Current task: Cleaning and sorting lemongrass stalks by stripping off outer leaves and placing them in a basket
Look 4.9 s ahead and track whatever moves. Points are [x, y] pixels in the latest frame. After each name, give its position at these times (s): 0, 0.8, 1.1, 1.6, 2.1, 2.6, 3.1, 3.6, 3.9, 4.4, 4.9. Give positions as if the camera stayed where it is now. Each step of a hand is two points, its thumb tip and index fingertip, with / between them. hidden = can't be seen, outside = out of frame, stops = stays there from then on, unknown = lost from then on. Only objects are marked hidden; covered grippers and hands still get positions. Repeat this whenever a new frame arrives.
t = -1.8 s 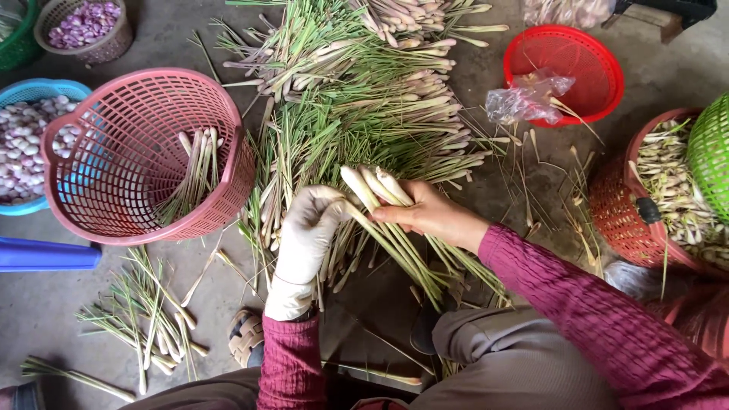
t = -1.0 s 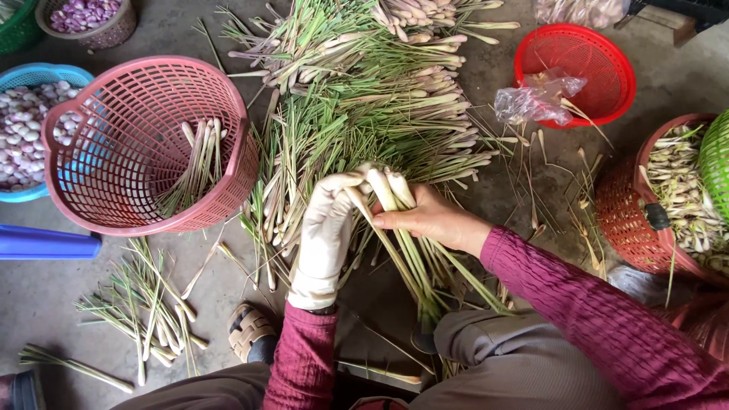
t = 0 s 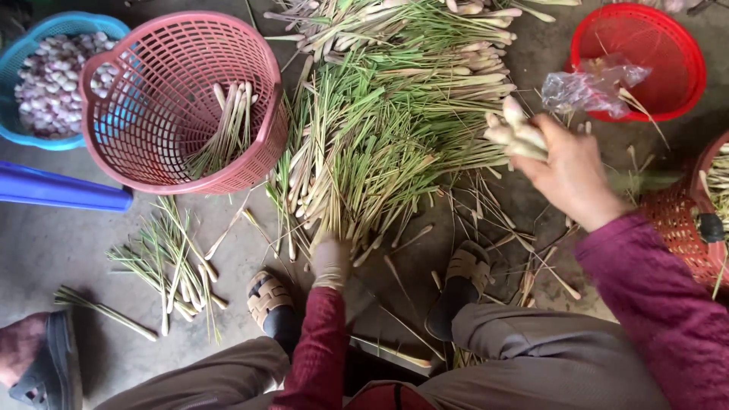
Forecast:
bunch of lemongrass stalks: [533, 142] [407, 196] [371, 209] [445, 167] [377, 203] [394, 228] [393, 145] [192, 137] [205, 162] [205, 162] hidden
left hand: [346, 244]/[344, 249] [305, 204]/[301, 193] [337, 216]/[329, 205] [326, 258]/[320, 248] [336, 224]/[334, 216] [350, 204]/[334, 191] [370, 218]/[363, 225] [196, 158]/[174, 147] [283, 186]/[288, 185] [319, 255]/[320, 247] [354, 240]/[356, 218]
right hand: [514, 155]/[526, 136] [398, 208]/[397, 200] [363, 231]/[360, 211] [409, 173]/[413, 145] [377, 213]/[371, 203] [361, 232]/[363, 205] [396, 170]/[405, 114] [455, 197]/[457, 151] [419, 196]/[421, 156] [394, 218]/[385, 184] [376, 235]/[353, 210]

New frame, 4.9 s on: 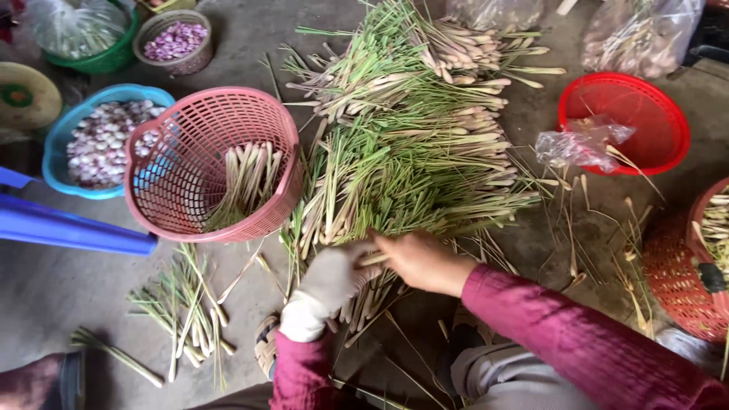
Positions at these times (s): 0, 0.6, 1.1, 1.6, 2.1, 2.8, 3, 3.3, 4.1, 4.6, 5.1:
bunch of lemongrass stalks: [370, 256] [387, 281] [393, 268] [438, 210] [407, 253] [377, 243] [386, 264] [421, 206] [408, 242] [423, 237] [383, 243]
left hand: [370, 268]/[373, 248] [355, 243]/[351, 220] [365, 252]/[351, 214] [314, 301]/[327, 305] [336, 300]/[331, 295] [356, 258]/[373, 264] [374, 264]/[373, 276] [371, 296]/[372, 298] [310, 243]/[312, 232] [347, 277]/[340, 282] [350, 248]/[340, 243]
right hand: [391, 264]/[370, 239] [373, 274]/[350, 262] [368, 260]/[368, 258] [428, 219]/[436, 210] [408, 261]/[405, 255] [372, 267]/[364, 257] [376, 259]/[379, 254] [424, 210]/[422, 206] [397, 247]/[385, 230] [426, 233]/[416, 225] [382, 253]/[380, 243]

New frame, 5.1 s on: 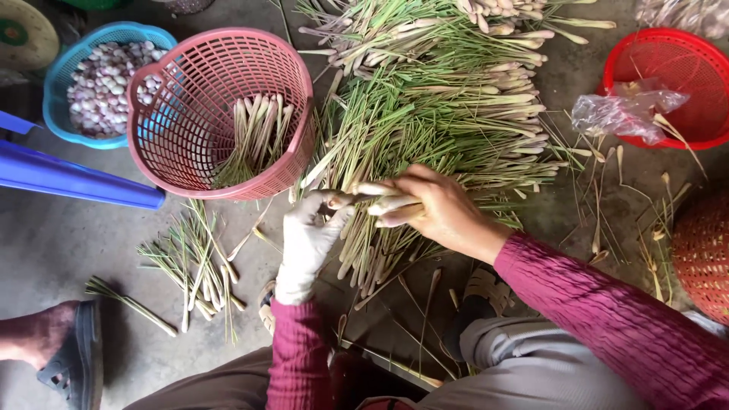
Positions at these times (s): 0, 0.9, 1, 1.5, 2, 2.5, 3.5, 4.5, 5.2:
bunch of lemongrass stalks: [393, 203] [428, 177] [446, 168] [396, 208] [405, 223] [429, 193] [421, 208] [413, 216] [225, 134]
left hand: [357, 207]/[346, 202] [302, 209]/[287, 189] [303, 226]/[281, 208] [328, 212]/[321, 204] [363, 209]/[356, 188] [347, 261]/[342, 254] [397, 245]/[380, 235] [396, 200]/[350, 156] [242, 139]/[227, 145]
right hand: [392, 213]/[390, 202] [427, 188]/[426, 185] [438, 176]/[436, 172] [397, 215]/[394, 209] [386, 223]/[383, 207] [411, 200]/[416, 191] [422, 213]/[415, 201] [385, 209]/[384, 195] [474, 180]/[477, 142]

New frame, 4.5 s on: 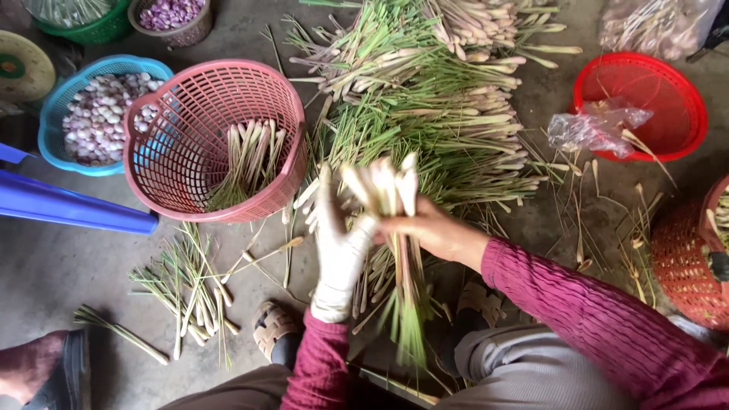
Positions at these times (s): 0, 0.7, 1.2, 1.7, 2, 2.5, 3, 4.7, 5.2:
bunch of lemongrass stalks: [401, 233] [225, 166] [242, 182] hidden hidden hidden hidden hidden hidden
bunch of lemongrass stalks: hidden hidden hidden [364, 207] [359, 196] [353, 229] [372, 234] [321, 241] [335, 229]
left hand: [384, 218]/[341, 180] [241, 170]/[226, 176] [339, 229]/[339, 220] [347, 230]/[348, 231] [367, 231]/[366, 224] [382, 234]/[380, 215] [391, 233]/[386, 233] [411, 235]/[414, 239] unknown
right hand: [374, 226]/[373, 214] [455, 199]/[457, 165] [433, 190]/[422, 156] [409, 217]/[399, 199] [380, 240]/[343, 210] [383, 244]/[374, 230] [416, 220]/[410, 199] [423, 212]/[426, 211] [407, 167]/[396, 162]

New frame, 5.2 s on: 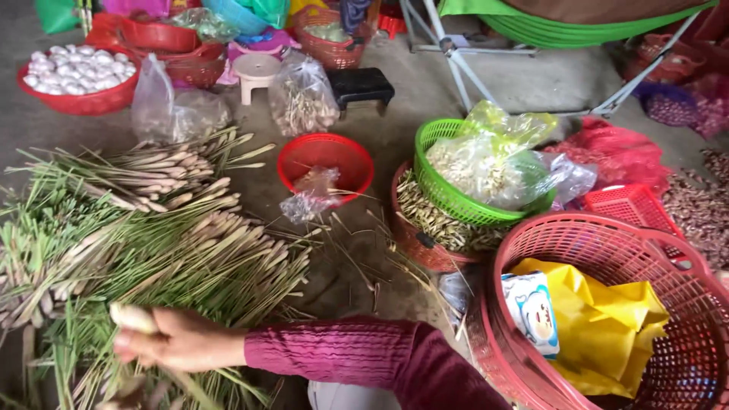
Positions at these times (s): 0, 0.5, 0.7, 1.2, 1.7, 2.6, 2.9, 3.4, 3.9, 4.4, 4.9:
bunch of lemongrass stalks: outside outside outside outside [204, 375] [210, 374] [206, 374] [195, 372] [200, 278] [185, 369] [196, 321]
right hand: [129, 337]/[123, 336] outside [150, 356]/[154, 341] [175, 334]/[174, 342] [172, 381]/[177, 370] [170, 376]/[182, 361] [174, 377]/[176, 363] [166, 378]/[163, 370] [193, 287]/[197, 283] [162, 398]/[165, 380] [170, 335]/[170, 336]

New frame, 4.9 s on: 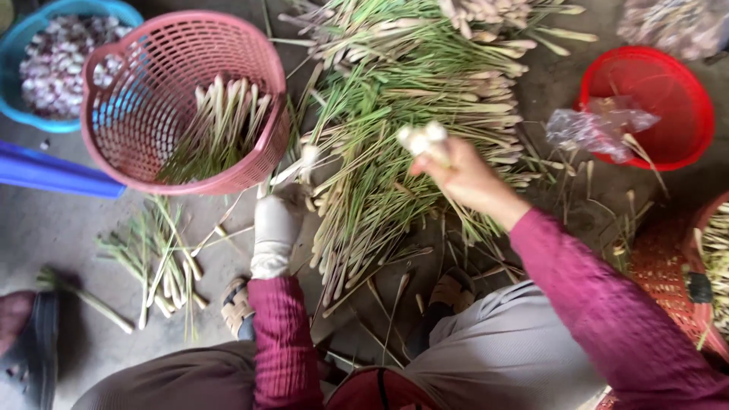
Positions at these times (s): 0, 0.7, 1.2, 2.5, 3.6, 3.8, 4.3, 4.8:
bunch of lemongrass stalks: [442, 165] [402, 164] [380, 197] [334, 173] [412, 171] [407, 218] [396, 185] [394, 158]
left hand: [303, 193]/[301, 198] [291, 179]/[288, 178] [336, 184]/[319, 153] [319, 189]/[315, 184] [327, 197]/[325, 192] [314, 200]/[306, 191] [331, 152]/[351, 166] [398, 213]/[361, 163]
right hand: [419, 159]/[415, 159] [384, 179]/[385, 173] [356, 197]/[355, 186] [339, 192]/[336, 178] [382, 180]/[387, 168] [395, 226]/[400, 220] [369, 173]/[371, 158] [377, 155]/[372, 133]

